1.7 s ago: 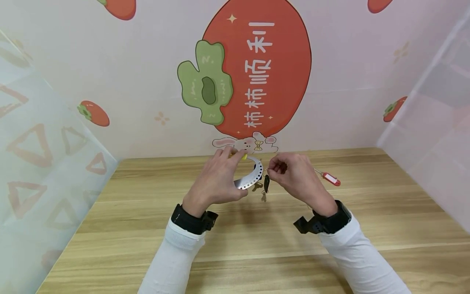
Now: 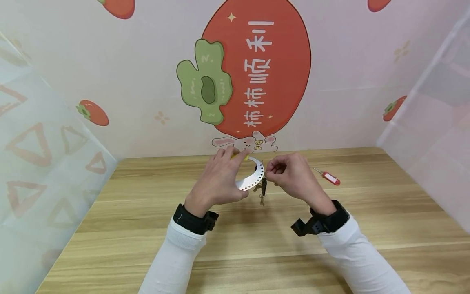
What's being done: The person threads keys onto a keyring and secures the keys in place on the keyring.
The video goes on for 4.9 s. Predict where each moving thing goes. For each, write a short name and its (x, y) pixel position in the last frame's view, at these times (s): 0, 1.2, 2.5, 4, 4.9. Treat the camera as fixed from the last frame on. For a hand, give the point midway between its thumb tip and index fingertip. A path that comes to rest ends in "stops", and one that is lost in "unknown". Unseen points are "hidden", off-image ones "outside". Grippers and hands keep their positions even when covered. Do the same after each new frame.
key with black tag: (264, 189) (260, 182) (258, 181) (260, 182) (258, 179)
right hand: (264, 175) (260, 169) (259, 172) (258, 173) (255, 172)

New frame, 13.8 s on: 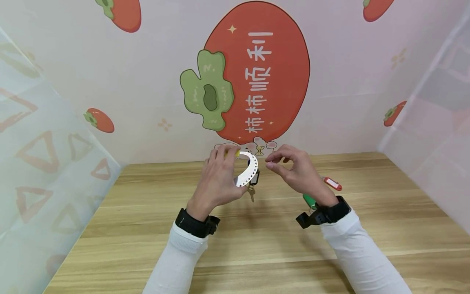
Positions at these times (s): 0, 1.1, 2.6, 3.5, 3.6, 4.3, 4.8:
right hand: (263, 166) (261, 167) (261, 168) (292, 158) (297, 158) (328, 174) (338, 182)

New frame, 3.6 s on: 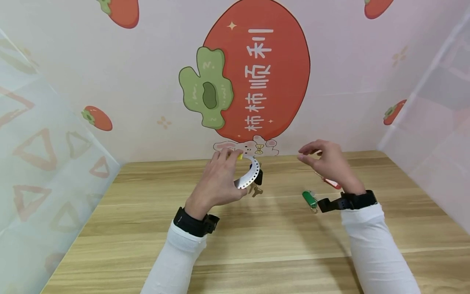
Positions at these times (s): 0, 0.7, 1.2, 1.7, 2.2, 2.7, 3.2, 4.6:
key with red tag: (331, 183) (331, 183) (331, 183) (331, 181) (331, 181) (332, 180) (331, 175) (290, 176)
right hand: (297, 156) (328, 173) (338, 181) (340, 184) (339, 184) (338, 180) (334, 163) (290, 159)

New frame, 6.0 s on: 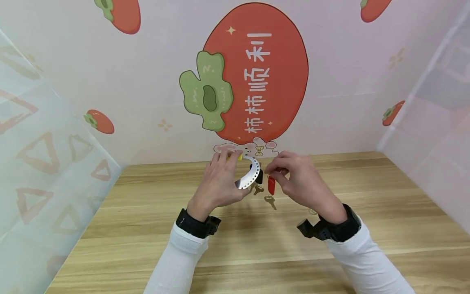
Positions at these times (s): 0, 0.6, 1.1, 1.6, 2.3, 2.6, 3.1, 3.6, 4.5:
key with red tag: (271, 189) (268, 188) (267, 186) (266, 185) (266, 188) (263, 188) (260, 192) stops
right hand: (266, 176) (262, 175) (264, 172) (264, 171) (265, 172) (263, 174) (260, 178) stops

